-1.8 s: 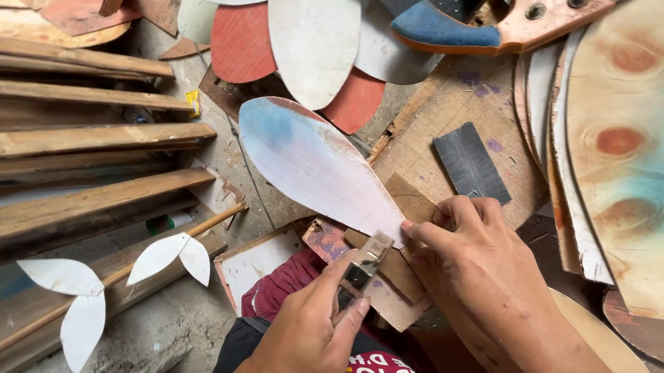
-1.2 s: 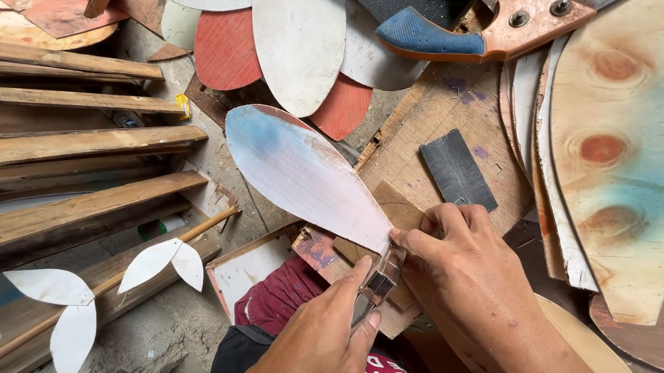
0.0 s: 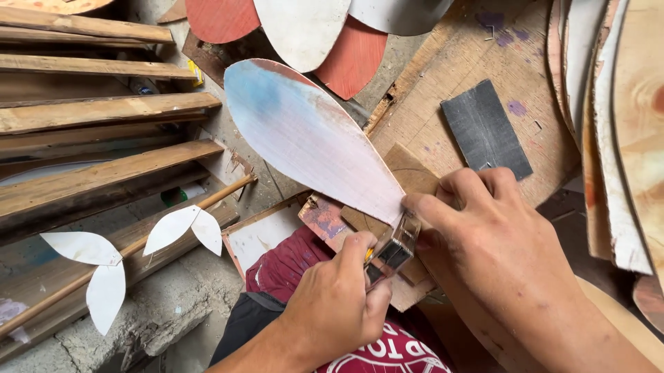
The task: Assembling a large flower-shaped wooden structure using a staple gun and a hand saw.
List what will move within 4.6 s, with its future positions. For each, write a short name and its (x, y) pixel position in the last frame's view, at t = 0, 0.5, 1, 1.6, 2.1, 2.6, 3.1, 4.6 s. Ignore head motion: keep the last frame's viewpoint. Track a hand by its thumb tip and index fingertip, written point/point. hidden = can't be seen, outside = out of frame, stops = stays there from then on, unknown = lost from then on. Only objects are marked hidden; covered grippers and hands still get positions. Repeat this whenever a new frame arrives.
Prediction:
metal staple gun: (390, 255) (301, 241) (284, 243) (278, 254) (389, 318) (480, 102) outside outside
wooden petal with teal stain and red knots: (643, 124) (643, 124) (643, 124) (643, 124) (643, 124) outside hidden (321, 268)
blue and lilac wooden petal: (308, 138) (318, 147) (316, 140) (333, 135) stops
left hand: (380, 281)/(374, 242) (310, 273)/(303, 230) (283, 277)/(287, 233) (278, 284)/(280, 238) (337, 360)/(393, 294) (480, 165)/(571, 134) outside (251, 266)/(270, 197)
right hand: (429, 250)/(410, 205) (436, 244)/(423, 214) (416, 241)/(437, 217) (404, 257)/(488, 193) outside outside outside (482, 263)/(459, 245)

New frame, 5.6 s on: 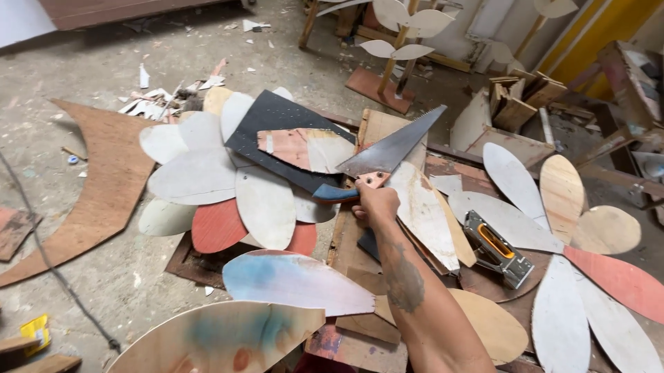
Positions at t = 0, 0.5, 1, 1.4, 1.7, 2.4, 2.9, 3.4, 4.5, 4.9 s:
wooden petal with teal stain and red knots: hidden hidden (276, 234) (294, 253) (294, 273) (302, 248) (315, 211) (331, 203) (347, 206) (350, 206)
hand saw with orange and blue handle: (379, 164) (416, 163) (514, 221) (498, 218) (503, 220) stops
plain tan wooden petal: (460, 236) (460, 236) (460, 236) (460, 236) (454, 221) (437, 180) (481, 194) stops
stack of worn white wooden petals: (423, 218) (423, 218) (423, 218) (423, 218) (416, 204) (410, 197) (444, 195) (452, 206) (451, 201) (452, 197)
dark rectangular sanding block: (368, 245) (368, 245) (368, 245) (368, 245) (368, 245) (368, 245) (368, 245) (415, 236) (432, 246) (439, 250)
right hand: (359, 184)/(368, 199) (432, 181)/(436, 187) (556, 250)/(541, 249) (506, 234)/(522, 220) (405, 258)/(438, 197) (424, 242)/(449, 207) (431, 237)/(469, 210) (407, 251)/(422, 240) (387, 206)/(410, 182) (461, 196)/(482, 191)

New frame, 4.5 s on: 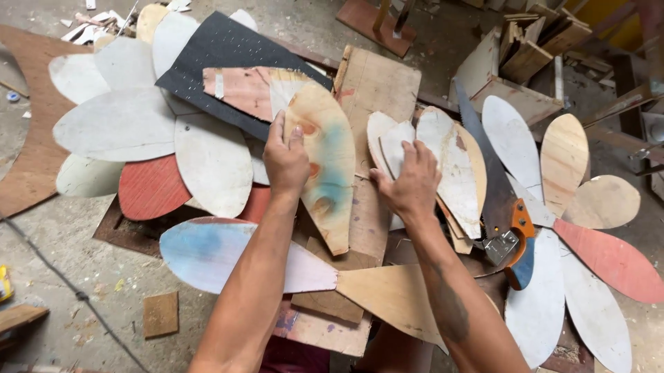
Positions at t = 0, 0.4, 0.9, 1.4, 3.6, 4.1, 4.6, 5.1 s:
wooden petal with teal stain and red knots: (322, 166) (327, 164) (343, 176) (356, 176) (365, 187) (341, 231) stops
plain tan wooden petal: (475, 171) (475, 171) (489, 166) (599, 155) outside outside (178, 372) outside
left hand: (296, 125)/(281, 107) (299, 127)/(288, 110) (321, 137)/(309, 119) (340, 138)/(331, 112) (356, 146)/(348, 132) (317, 212)/(319, 194) (116, 341)/(113, 297) (173, 358)/(166, 305)
right hand: (370, 169)/(402, 143) (459, 163)/(485, 159) (471, 180)/(493, 179) (612, 172)/(617, 181) outside/(479, 362) outside/(454, 371) outside (309, 306)/(322, 266)

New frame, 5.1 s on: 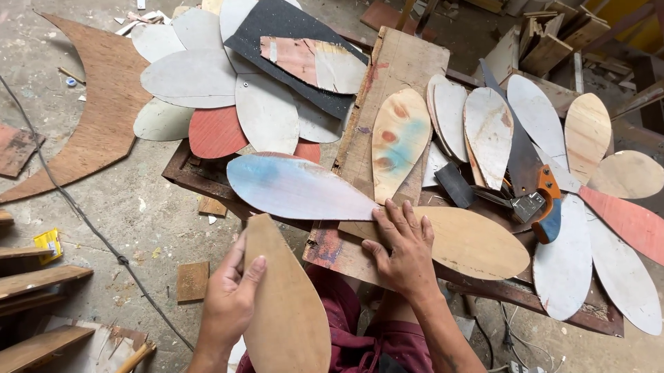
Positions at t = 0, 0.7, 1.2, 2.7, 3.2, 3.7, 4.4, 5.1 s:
wooden petal with teal stain and red knots: (399, 143) (399, 143) (399, 143) (399, 143) (399, 143) (399, 143) (413, 125) (413, 131)
plain tan wooden petal: (284, 306) (348, 299) (360, 298) (363, 304) (358, 305) (358, 293) (362, 291) (363, 297)
blue and lilac wooden petal: (298, 189) (304, 174) stops
left hand: (262, 263)/(250, 227) (353, 239)/(354, 209) (363, 239)/(360, 210) (369, 300)/(363, 272) (346, 289)/(334, 255) stops
right hand: (364, 244)/(375, 211) (372, 230)/(378, 198) (394, 279)/(409, 246) (388, 271)/(367, 268) (404, 272)/(405, 264) (395, 197)/(388, 177) (393, 200)/(390, 186) (384, 212)/(391, 188)

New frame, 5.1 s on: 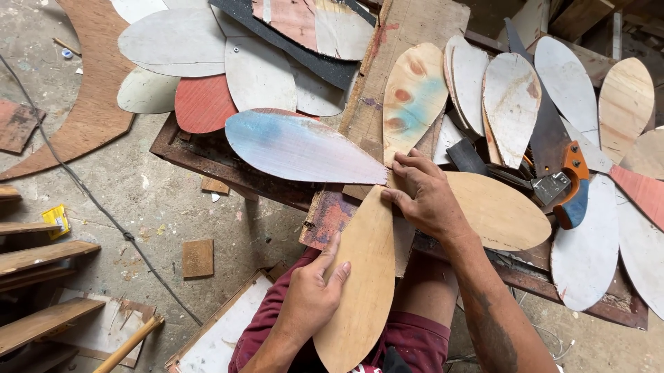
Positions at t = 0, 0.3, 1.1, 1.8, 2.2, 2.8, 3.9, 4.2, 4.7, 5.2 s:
wooden petal with teal stain and red knots: (413, 100) (413, 99) (412, 99) (418, 83) (420, 99) (419, 103) (414, 103) stops
right hand: (385, 194)/(393, 167) (389, 186)/(392, 167) (395, 160)/(409, 143) (421, 124)/(419, 124) (414, 148)/(419, 153) (410, 153)/(417, 159) stops

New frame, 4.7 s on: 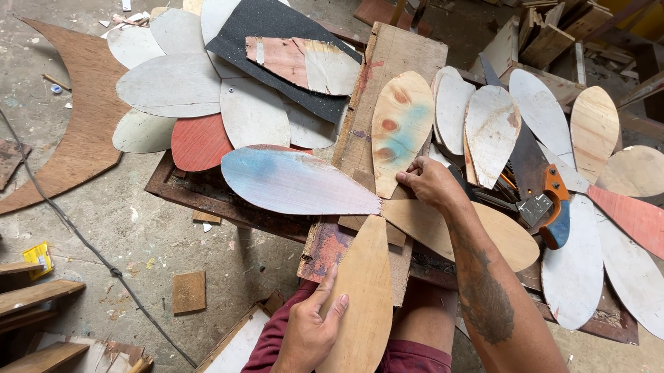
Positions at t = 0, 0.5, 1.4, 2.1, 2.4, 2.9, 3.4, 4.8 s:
metal staple gun: (523, 205) (523, 205) (523, 205) (523, 205) (523, 205) (538, 201) (585, 183) (323, 113)
wooden petal with teal stain and red knots: (402, 132) (404, 131) (402, 132) (400, 136) (395, 144) (398, 135) (387, 120) (404, 133)
plain tan wooden petal: (360, 304) (362, 302) (350, 287) (370, 81) stops
left hand: (343, 304)/(332, 270) (344, 303)/(333, 271) (326, 294)/(313, 256) (360, 64)/(369, 39) (459, 113)/(466, 114) (502, 205)/(499, 204) (551, 169)/(560, 167) (328, 111)/(309, 117)
right hand: (398, 176)/(407, 181) (400, 175)/(409, 180) (400, 175)/(409, 179) (395, 179)/(405, 178) (398, 180)/(406, 180) (386, 183)/(401, 183) (400, 183)/(409, 183) (399, 179)/(410, 178)

